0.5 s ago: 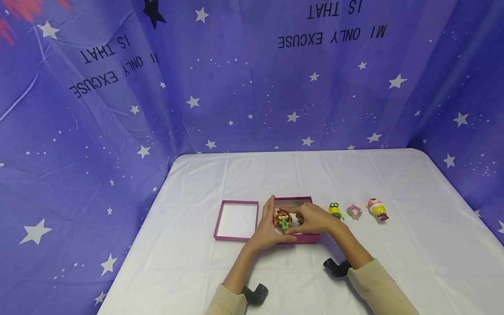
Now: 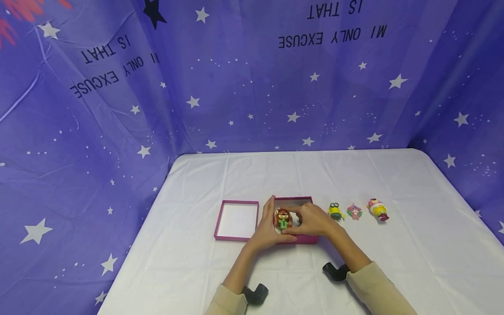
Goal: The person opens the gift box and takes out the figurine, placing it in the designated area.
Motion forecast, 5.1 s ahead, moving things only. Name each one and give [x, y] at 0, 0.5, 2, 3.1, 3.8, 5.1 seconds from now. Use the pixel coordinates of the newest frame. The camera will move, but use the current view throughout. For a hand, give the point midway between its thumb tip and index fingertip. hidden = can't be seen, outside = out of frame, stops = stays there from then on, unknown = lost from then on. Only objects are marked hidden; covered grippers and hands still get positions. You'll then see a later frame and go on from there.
fox figurine in green shirt: [283, 220] [283, 219] [302, 207] [341, 242] [342, 244] hidden
right hand: [281, 222] [281, 221] [299, 209] [340, 245] [340, 245] [284, 212]

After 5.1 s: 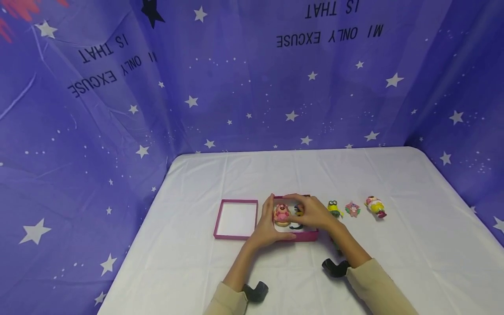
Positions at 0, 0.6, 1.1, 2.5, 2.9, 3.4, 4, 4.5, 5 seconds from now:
pink bear figurine: [282, 215] [282, 215] [282, 215] [309, 205] [354, 217] [367, 235] stops
right hand: [283, 210] [280, 213] [280, 214] [309, 206] [351, 218] [365, 234] [366, 235] [338, 217] [304, 210]

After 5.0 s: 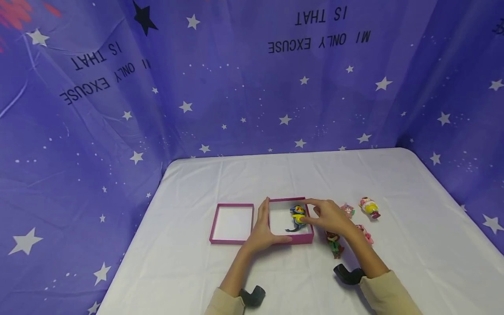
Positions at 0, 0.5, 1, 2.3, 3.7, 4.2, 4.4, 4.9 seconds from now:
yellow and dark blue Pikachu figurine: [298, 218] [299, 217] [298, 219] [296, 219] [394, 224] [390, 237] stops
right hand: [299, 212] [299, 215] [297, 218] [296, 219] [394, 224] [390, 236] stops

